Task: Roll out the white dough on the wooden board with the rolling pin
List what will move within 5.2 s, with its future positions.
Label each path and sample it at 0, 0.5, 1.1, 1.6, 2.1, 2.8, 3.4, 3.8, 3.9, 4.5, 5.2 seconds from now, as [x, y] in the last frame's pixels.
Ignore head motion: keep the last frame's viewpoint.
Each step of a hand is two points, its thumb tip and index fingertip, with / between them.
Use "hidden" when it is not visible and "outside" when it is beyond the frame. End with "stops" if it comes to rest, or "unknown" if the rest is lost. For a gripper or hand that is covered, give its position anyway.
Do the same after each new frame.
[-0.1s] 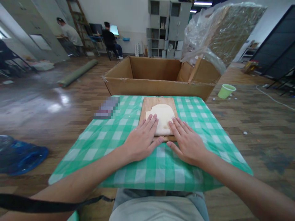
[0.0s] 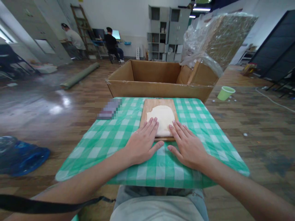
wooden rolling pin: [162, 133] [163, 129] [160, 123] [162, 134] [161, 137] [159, 127] [158, 124] [157, 129] [157, 130] [157, 129] [155, 118]
left hand: [163, 144]/[160, 125] [161, 133]/[160, 116] [159, 113]/[159, 109] [160, 144]/[159, 125] [149, 139]/[156, 134] [153, 126]/[157, 116] [153, 118]/[153, 110] [153, 129]/[154, 117] [153, 132]/[154, 119] [152, 131]/[154, 118] [152, 113]/[153, 109]
right hand: [168, 148]/[169, 127] [170, 135]/[169, 121] [167, 116]/[166, 112] [174, 144]/[168, 130] [181, 139]/[170, 134] [168, 126]/[164, 120] [164, 119]/[164, 112] [164, 133]/[165, 119] [163, 136]/[164, 120] [164, 130]/[168, 124] [161, 114]/[164, 109]

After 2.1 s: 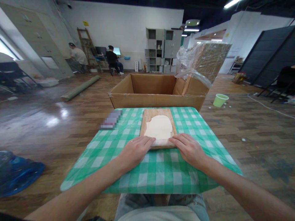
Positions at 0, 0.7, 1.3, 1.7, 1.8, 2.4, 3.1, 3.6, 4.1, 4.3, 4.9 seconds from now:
wooden rolling pin: [160, 144] [158, 135] [157, 132] [156, 137] [156, 137] [156, 136] [154, 127] [156, 133] [152, 139] [152, 140] [158, 131]
left hand: [149, 146]/[155, 142] [153, 134]/[156, 124] [153, 126]/[152, 119] [153, 136]/[153, 126] [153, 140]/[154, 127] [152, 139]/[153, 127] [151, 122]/[152, 118] [152, 139]/[154, 126] [151, 162]/[152, 139] [150, 166]/[151, 141] [151, 139]/[154, 127]
right hand: [178, 145]/[168, 141] [166, 133]/[163, 128] [162, 127]/[162, 121] [162, 140]/[163, 127] [162, 143]/[163, 128] [163, 138]/[167, 132] [159, 122]/[162, 118] [159, 141]/[163, 125] [162, 159]/[162, 138] [162, 163]/[161, 141] [165, 122]/[170, 126]

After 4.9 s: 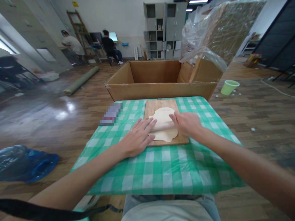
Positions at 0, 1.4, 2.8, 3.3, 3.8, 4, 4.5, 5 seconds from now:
wooden rolling pin: [162, 126] [170, 129] [169, 128] [168, 135] [167, 118] [166, 115] [163, 124] [159, 117]
left hand: [155, 135]/[158, 121] [176, 147]/[172, 126] [172, 144]/[170, 124] [169, 163]/[171, 139] [167, 118]/[164, 110] [164, 113]/[162, 109] [160, 122]/[157, 112] [155, 106]/[156, 103]
right hand: [171, 116]/[176, 120] [184, 137]/[182, 122] [182, 139]/[180, 120] [185, 161]/[183, 134] [177, 116]/[177, 110] [175, 109]/[182, 112] [173, 116]/[175, 117] [167, 107]/[166, 105]

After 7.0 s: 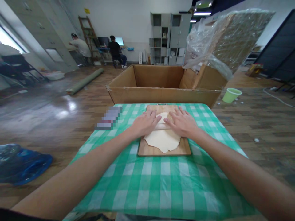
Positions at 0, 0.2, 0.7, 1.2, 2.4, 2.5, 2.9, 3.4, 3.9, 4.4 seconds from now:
wooden rolling pin: [160, 126] [162, 133] [162, 132] [160, 119] [162, 132] [163, 134] [162, 127] [161, 118] [160, 122] [164, 133]
left hand: [158, 122]/[159, 119] [160, 130]/[159, 121] [162, 132]/[158, 120] [158, 107]/[157, 102] [161, 131]/[157, 119] [163, 138]/[157, 122] [158, 123]/[158, 116] [155, 102]/[157, 99] [157, 116]/[160, 111] [162, 138]/[159, 122]
right hand: [165, 121]/[170, 114] [167, 131]/[173, 118] [169, 134]/[172, 120] [166, 109]/[166, 105] [167, 139]/[172, 120] [168, 145]/[173, 124] [166, 125]/[169, 114] unknown

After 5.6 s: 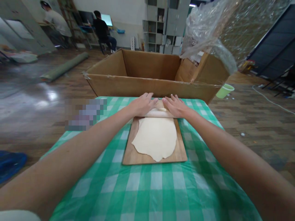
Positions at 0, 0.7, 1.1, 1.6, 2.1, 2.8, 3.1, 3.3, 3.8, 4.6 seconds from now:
wooden rolling pin: [157, 114] [156, 129] [156, 123] [157, 112] [158, 110] [155, 116] [158, 114] [157, 111] [157, 106] [155, 109]
left hand: [156, 103]/[156, 100] [154, 131]/[152, 118] [156, 120]/[151, 105] [155, 101]/[155, 97] [153, 99]/[154, 97] [159, 116]/[155, 106] [157, 111]/[154, 102] [156, 102]/[154, 96] [153, 93]/[151, 95] [152, 104]/[152, 104]
right hand: [162, 104]/[161, 99] [163, 142]/[169, 119] [161, 123]/[167, 108] [160, 106]/[160, 102] [159, 96]/[162, 99] [162, 114]/[164, 111] [162, 109]/[163, 106] unknown

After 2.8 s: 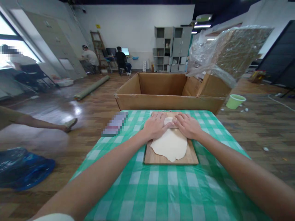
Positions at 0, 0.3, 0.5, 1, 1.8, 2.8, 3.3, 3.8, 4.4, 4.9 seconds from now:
wooden rolling pin: [168, 125] [170, 124] [169, 121] [168, 117] [167, 119] [167, 116] [167, 114] [167, 114] [167, 121] [167, 119]
left hand: [171, 124]/[167, 117] [170, 121]/[167, 114] [168, 114]/[166, 109] [165, 106]/[163, 108] [164, 115]/[164, 116] [166, 110]/[161, 113] [162, 107]/[159, 110] [163, 108]/[161, 111] [163, 122]/[163, 118] [164, 119]/[162, 114]

